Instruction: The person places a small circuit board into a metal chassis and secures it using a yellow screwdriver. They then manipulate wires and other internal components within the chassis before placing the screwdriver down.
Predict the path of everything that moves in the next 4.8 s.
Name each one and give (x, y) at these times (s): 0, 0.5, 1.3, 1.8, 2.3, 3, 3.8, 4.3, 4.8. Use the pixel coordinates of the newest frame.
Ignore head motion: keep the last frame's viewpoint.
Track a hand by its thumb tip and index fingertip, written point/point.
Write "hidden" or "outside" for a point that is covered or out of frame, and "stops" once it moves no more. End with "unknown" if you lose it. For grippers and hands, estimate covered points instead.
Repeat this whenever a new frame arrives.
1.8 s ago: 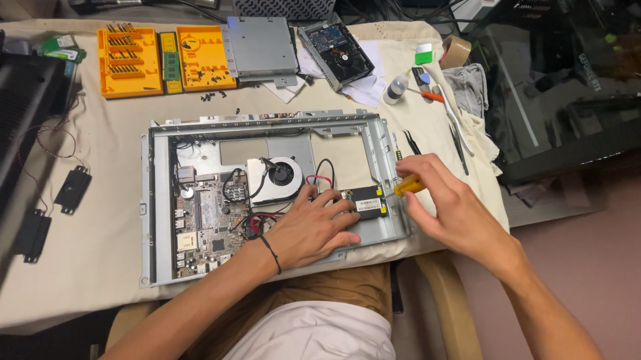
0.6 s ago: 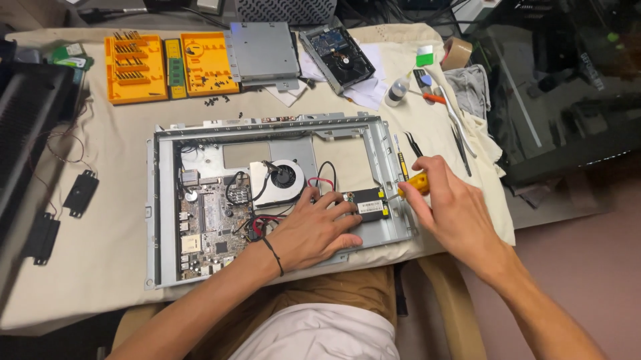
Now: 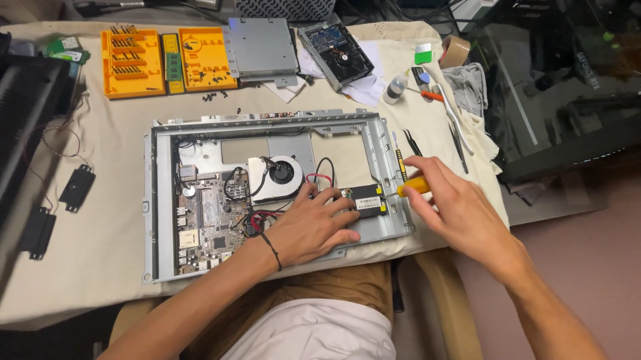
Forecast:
yellow-handled screwdriver: (411, 187) (412, 184) (415, 187) (412, 185) (413, 181) (411, 187) (413, 187) (388, 141) (224, 81)
left hand: (359, 239)/(352, 219) (359, 236)/(353, 216) (359, 238)/(353, 218) (360, 239)/(354, 216) (359, 233)/(347, 211) (357, 232)/(346, 213) (355, 234)/(343, 216) (357, 235)/(336, 219) (358, 233)/(334, 219)
right hand: (411, 192)/(404, 164) (407, 183)/(414, 166) (408, 186)/(410, 167) (408, 189)/(410, 168) (407, 185)/(409, 160) (398, 191)/(410, 173) (399, 191)/(418, 168) (379, 149)/(403, 124) (220, 90)/(222, 76)

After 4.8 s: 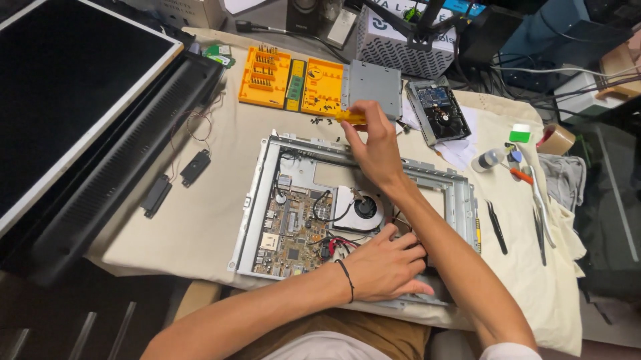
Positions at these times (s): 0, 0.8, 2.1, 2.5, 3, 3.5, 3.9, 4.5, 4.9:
yellow-handled screwdriver: (351, 117) (346, 113) (515, 270) (512, 274) (515, 276) (512, 276) (503, 289) (496, 295) (478, 283)
left hand: (434, 293)/(407, 269) (433, 290)/(407, 267) (435, 259)/(433, 239) (429, 251)/(434, 244) (429, 253)/(432, 247) (427, 251)/(429, 246) (425, 248)/(426, 243) (402, 262)/(411, 261) (402, 263)/(406, 264)
right hand: (344, 123)/(351, 113) (342, 120)/(348, 108) (516, 277)/(545, 270) (512, 282)/(543, 274) (513, 284)/(545, 276) (510, 285)/(544, 277) (494, 300)/(533, 293) (481, 301)/(511, 283) (468, 291)/(490, 275)

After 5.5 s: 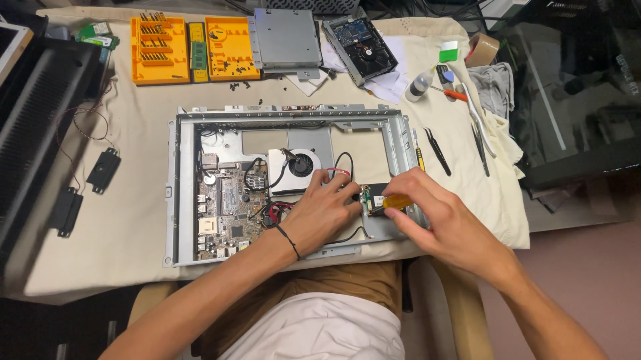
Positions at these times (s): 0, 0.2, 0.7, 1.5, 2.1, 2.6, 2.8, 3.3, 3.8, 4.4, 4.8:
right hand: (390, 213)/(386, 200) (387, 211)/(378, 200) (393, 211)/(382, 204) (389, 204)/(386, 187) (394, 212)/(389, 186) (401, 218)/(401, 194) (395, 209)/(400, 188) (400, 212)/(401, 193) (390, 202)/(413, 191) (393, 216)/(394, 188) (388, 209)/(408, 198)

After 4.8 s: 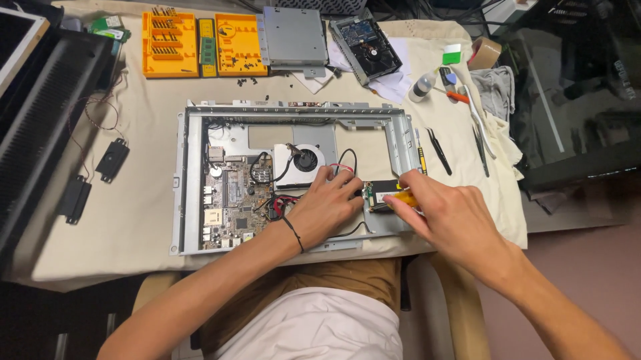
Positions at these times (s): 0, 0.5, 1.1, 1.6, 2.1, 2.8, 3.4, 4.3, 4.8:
yellow-handled screwdriver: (401, 200) (401, 198) (403, 202) (398, 202) (401, 201) (402, 201) (374, 171) (342, 180) (329, 180)
left hand: (348, 203)/(348, 206) (352, 203)/(350, 206) (351, 204)/(350, 206) (352, 204)/(356, 204) (351, 204)/(355, 205) (264, 185)/(277, 182) (232, 201)/(246, 197) (199, 192)/(204, 162) (169, 180)/(173, 142)
right hand: (390, 203)/(410, 192) (397, 207)/(398, 189) (404, 214)/(398, 206) (394, 211)/(390, 199) (396, 212)/(393, 195) (400, 211)/(396, 195) (361, 177)/(363, 157) (343, 188)/(328, 178) (330, 188)/(315, 175)

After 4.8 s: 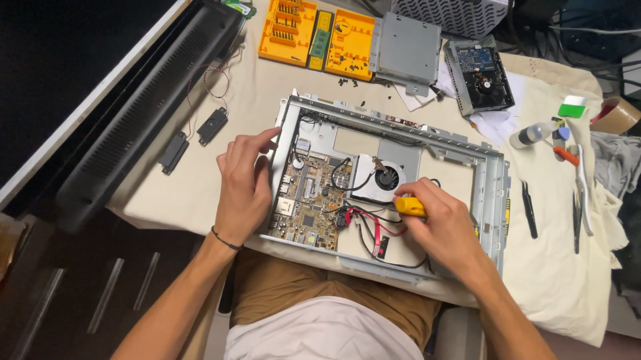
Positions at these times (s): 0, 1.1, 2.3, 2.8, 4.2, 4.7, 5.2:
yellow-handled screwdriver: (409, 206) (432, 175) (400, 95) (395, 93) (455, 327) (433, 329) (415, 316)
left hand: (261, 163)/(278, 130) (288, 172)/(297, 155) (288, 162)/(284, 133) (289, 161)/(278, 127) (421, 325)/(421, 320) (395, 313)/(391, 312) (387, 305)/(381, 303)
right hand: (406, 213)/(396, 197) (417, 177)/(425, 167) (394, 98)/(398, 101) (389, 101)/(395, 97) (420, 319)/(423, 323) (400, 321)/(404, 323) (384, 310)/(390, 306)

